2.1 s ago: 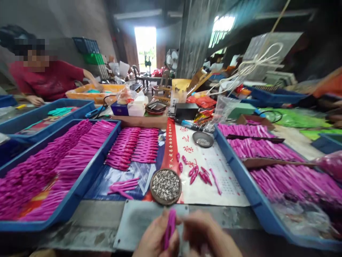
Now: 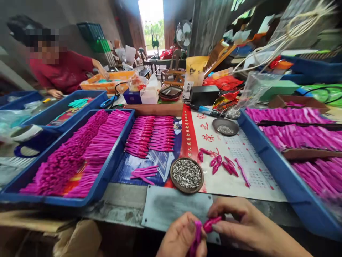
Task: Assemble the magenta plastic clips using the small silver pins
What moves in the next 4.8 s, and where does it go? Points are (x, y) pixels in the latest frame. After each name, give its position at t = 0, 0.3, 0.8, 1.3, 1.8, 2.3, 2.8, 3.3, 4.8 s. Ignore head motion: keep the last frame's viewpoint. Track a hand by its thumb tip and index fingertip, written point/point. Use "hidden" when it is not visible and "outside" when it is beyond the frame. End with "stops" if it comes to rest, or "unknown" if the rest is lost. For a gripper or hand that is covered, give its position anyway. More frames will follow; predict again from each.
magenta clip handle pair: hidden (208, 255) outside (207, 251) (205, 248) (209, 256) outside outside (208, 254)
glossy magenta clip head: (212, 224) (217, 225) (215, 226) (211, 223) (208, 219) (212, 227) (219, 237) (232, 235) (210, 227)
right hand: (209, 221)/(211, 224) (217, 216)/(215, 219) (215, 212)/(213, 218) (206, 204)/(216, 220) (205, 203)/(212, 217) (210, 212)/(208, 221) (219, 219)/(215, 228) (213, 204)/(221, 230) (202, 204)/(207, 214)

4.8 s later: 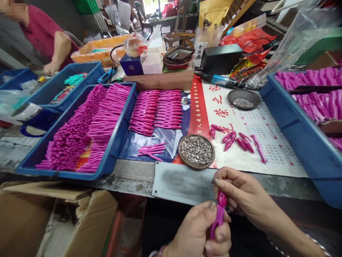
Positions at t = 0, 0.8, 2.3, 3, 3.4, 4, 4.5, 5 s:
magenta clip handle pair: (217, 221) (218, 225) (197, 206) (197, 207) (199, 204) (198, 205) (202, 205) (202, 209)
glossy magenta clip head: (222, 199) (222, 209) (199, 188) (198, 189) (200, 187) (200, 186) (203, 187) (204, 188)
left hand: (214, 202)/(224, 218) (218, 203)/(228, 215) (192, 190)/(204, 198) (190, 190)/(203, 198) (192, 188)/(205, 196) (194, 186)/(206, 195) (198, 183)/(208, 198) (201, 187)/(205, 197)
right hand: (214, 178)/(218, 187) (214, 188)/(218, 204) (201, 152)/(196, 150) (194, 148)/(195, 149) (197, 145)/(197, 150) (205, 156)/(208, 163) (216, 191)/(211, 192) (207, 189)/(213, 195)

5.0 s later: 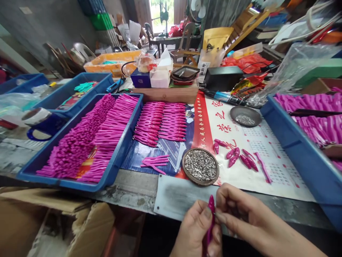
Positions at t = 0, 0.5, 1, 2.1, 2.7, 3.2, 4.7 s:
magenta clip handle pair: (209, 232) (211, 228) (206, 196) (197, 213) (203, 215) (199, 210) (208, 220)
glossy magenta clip head: (211, 207) (213, 205) (205, 169) (200, 192) (205, 190) (200, 188) (210, 199)
left hand: (208, 207)/(212, 217) (212, 201)/(216, 212) (201, 167)/(211, 170) (195, 191)/(206, 199) (200, 189)/(206, 199) (195, 187)/(206, 195) (207, 195)/(218, 207)
right hand: (215, 210)/(221, 217) (214, 199)/(208, 196) (210, 159)/(204, 157) (207, 178)/(214, 186) (209, 189)/(217, 200) (207, 184)/(216, 195) (222, 187)/(229, 200)

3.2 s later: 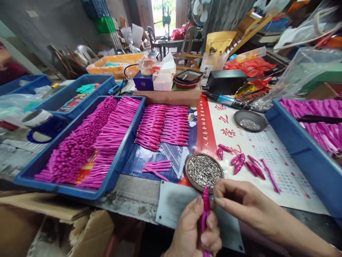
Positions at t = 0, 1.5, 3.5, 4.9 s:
magenta clip handle pair: (205, 223) (215, 234) (219, 241) (221, 252)
glossy magenta clip head: (206, 198) (217, 210) (221, 214) (228, 220)
left hand: (201, 196)/(211, 206) (214, 206)/(225, 220) (215, 210)/(226, 231) (223, 220)/(224, 229)
right hand: (213, 195)/(223, 206) (229, 198)/(238, 212) unknown

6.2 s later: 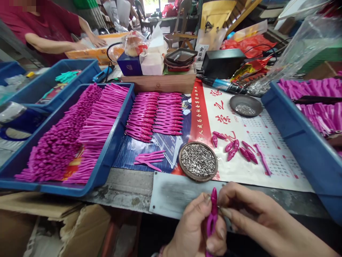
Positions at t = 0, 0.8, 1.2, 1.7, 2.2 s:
magenta clip handle pair: (211, 225) (212, 230) (213, 227) (206, 222) (202, 225)
glossy magenta clip head: (214, 199) (217, 204) (217, 200) (209, 198) (205, 203)
left hand: (210, 196)/(216, 205) (212, 203)/(221, 210) (212, 199)/(220, 202) (203, 192)/(216, 206) (199, 199)/(212, 212)
right hand: (219, 206)/(221, 214) (218, 217)/(207, 199) (214, 210)/(213, 207) (206, 161)/(203, 162) (202, 157)/(204, 163)

